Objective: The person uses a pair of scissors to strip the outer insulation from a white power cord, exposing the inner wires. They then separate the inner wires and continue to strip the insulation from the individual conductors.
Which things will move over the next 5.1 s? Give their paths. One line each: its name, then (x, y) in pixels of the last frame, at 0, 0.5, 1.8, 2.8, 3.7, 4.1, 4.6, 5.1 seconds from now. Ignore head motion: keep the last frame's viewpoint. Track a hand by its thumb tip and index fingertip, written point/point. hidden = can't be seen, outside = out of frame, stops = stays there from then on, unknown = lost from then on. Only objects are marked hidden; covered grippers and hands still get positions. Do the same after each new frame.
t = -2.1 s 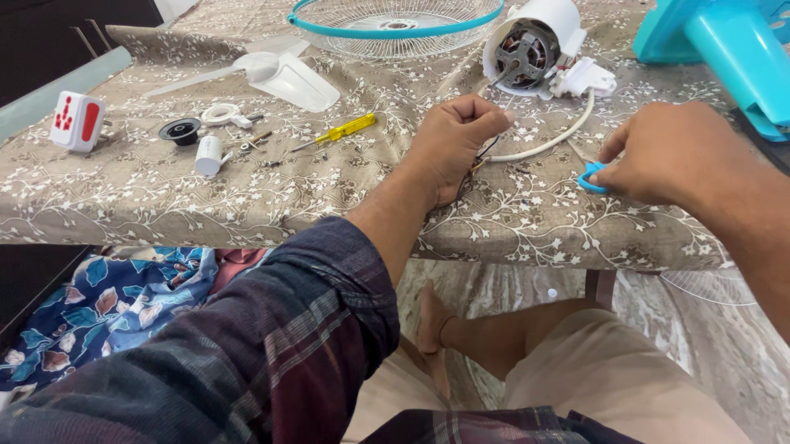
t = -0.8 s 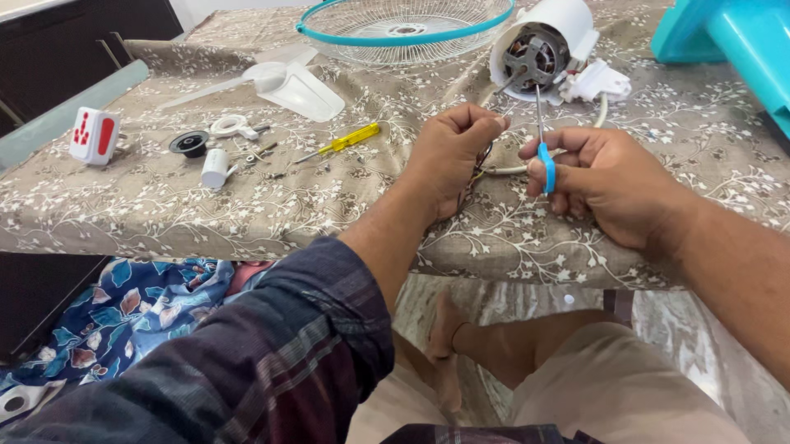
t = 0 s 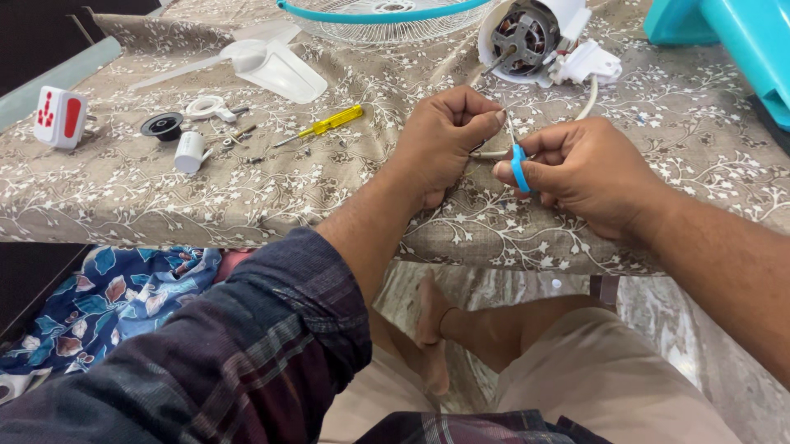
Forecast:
left hand: (501, 116)/(501, 115) (492, 106)/(499, 116) (501, 114)/(500, 113) (499, 106)/(499, 110) stops

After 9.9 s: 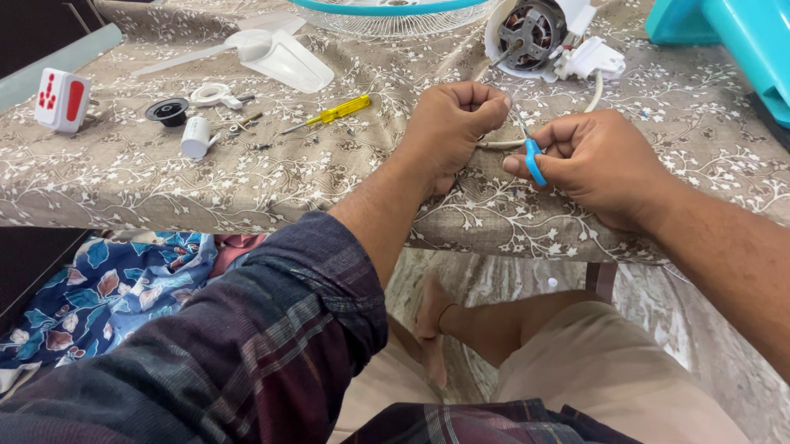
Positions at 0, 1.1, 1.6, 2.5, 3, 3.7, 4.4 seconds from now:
blue-handled scissors: (530, 142) (529, 143) (528, 143) (527, 139) (537, 132) (729, 81) (560, 107)
white power cord with inner wires: (504, 146) (502, 145) (503, 145) (506, 144) (512, 142) (525, 139) (504, 144)
left hand: (509, 99)/(509, 109) (506, 98)/(504, 108) (504, 94)/(509, 110) (503, 103)/(497, 123) (506, 101)/(504, 119) (506, 102)/(504, 113) (517, 100)/(518, 112)
right hand: (510, 167)/(515, 165) (510, 169)/(515, 164) (505, 167)/(515, 165) (510, 161)/(517, 165) (527, 145)/(525, 156) (709, 59)/(709, 91) (541, 112)/(531, 111)

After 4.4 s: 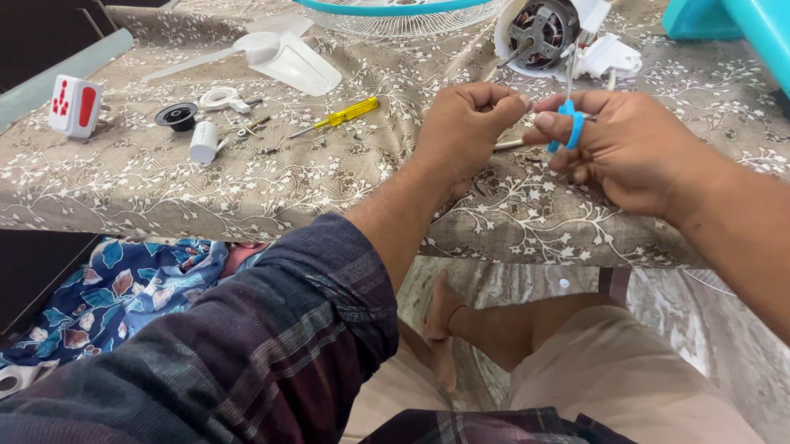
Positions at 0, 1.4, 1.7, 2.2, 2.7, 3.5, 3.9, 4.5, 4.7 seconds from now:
blue-handled scissors: (568, 106) (573, 96) (573, 98) (609, 91) (637, 96) (573, 139) (567, 144) (560, 150) (559, 150)
white power cord with inner wires: (511, 144) (539, 128) (539, 132) (543, 130) (547, 133) (546, 139) (542, 140) (534, 143) (534, 142)
left hand: (524, 100)/(525, 111) (537, 136)/(527, 136) (534, 137)/(525, 136) (520, 117)/(512, 126) (516, 116)/(513, 122) (528, 110)/(524, 119) (524, 115)/(522, 125) (527, 119)/(526, 121) (528, 118)/(530, 117)
right hand: (548, 111)/(538, 111) (540, 121)/(555, 101) (539, 122)/(559, 104) (572, 113)/(592, 100) (613, 109)/(621, 93) (542, 165)/(580, 163) (533, 178)/(573, 158) (524, 185)/(572, 161) (522, 187)/(571, 157)

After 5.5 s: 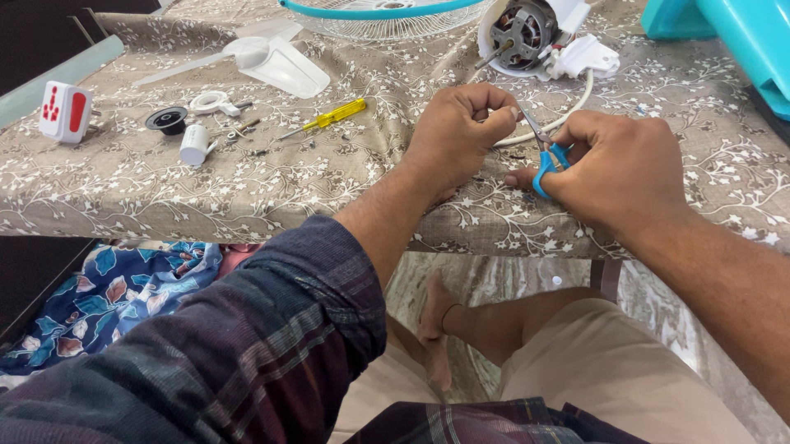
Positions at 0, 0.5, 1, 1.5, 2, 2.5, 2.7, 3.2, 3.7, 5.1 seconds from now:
blue-handled scissors: (546, 148) (546, 148) (545, 150) (545, 152) (549, 147) (567, 133) (578, 128) (588, 145) (473, 167) (292, 131)
left hand: (515, 115)/(517, 119) (515, 114)/(514, 119) (514, 117)/(513, 124) (514, 118)/(511, 125) (514, 115)/(511, 119) (507, 107)/(504, 121) (493, 86)/(503, 90) (476, 79)/(464, 89) (501, 231)/(474, 127) (486, 176)/(492, 164)
right hand: (510, 184)/(560, 156) (510, 182)/(563, 161) (509, 180)/(563, 164) (511, 174)/(554, 173) (513, 176)/(562, 158) (526, 153)/(555, 149) (543, 138)/(548, 142) (551, 160)/(559, 139) (439, 206)/(443, 165) (535, 147)/(543, 156)

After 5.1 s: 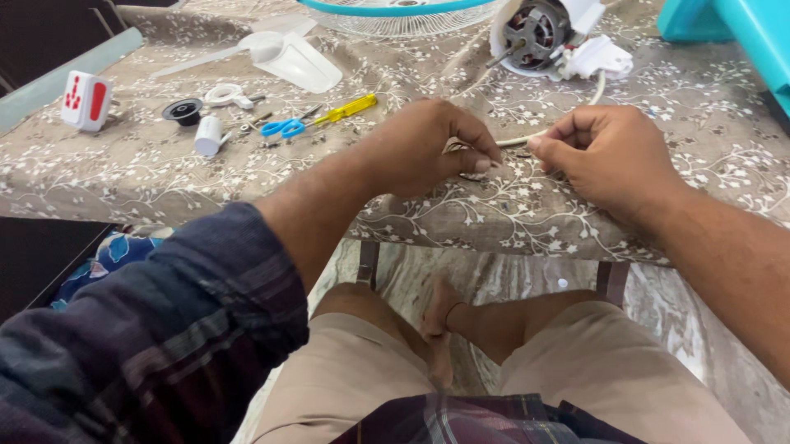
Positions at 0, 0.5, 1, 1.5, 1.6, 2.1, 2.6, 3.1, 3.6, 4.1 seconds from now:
left hand: (485, 172)/(491, 161) (508, 144)/(501, 140) (520, 140)/(511, 137) (508, 139)/(500, 143) (510, 139)/(498, 144) (522, 148)/(510, 148) (516, 138)/(507, 148) (521, 150)/(505, 158) (521, 137)/(505, 154) (522, 141)/(519, 152)
right hand: (535, 144)/(544, 153) (531, 155)/(535, 136) (529, 123)/(542, 139) (538, 107)/(538, 122) (522, 136)/(522, 126) (524, 115)/(555, 141) (537, 115)/(534, 115) (528, 120)/(554, 151) (526, 129)/(527, 124) (533, 113)/(543, 127)

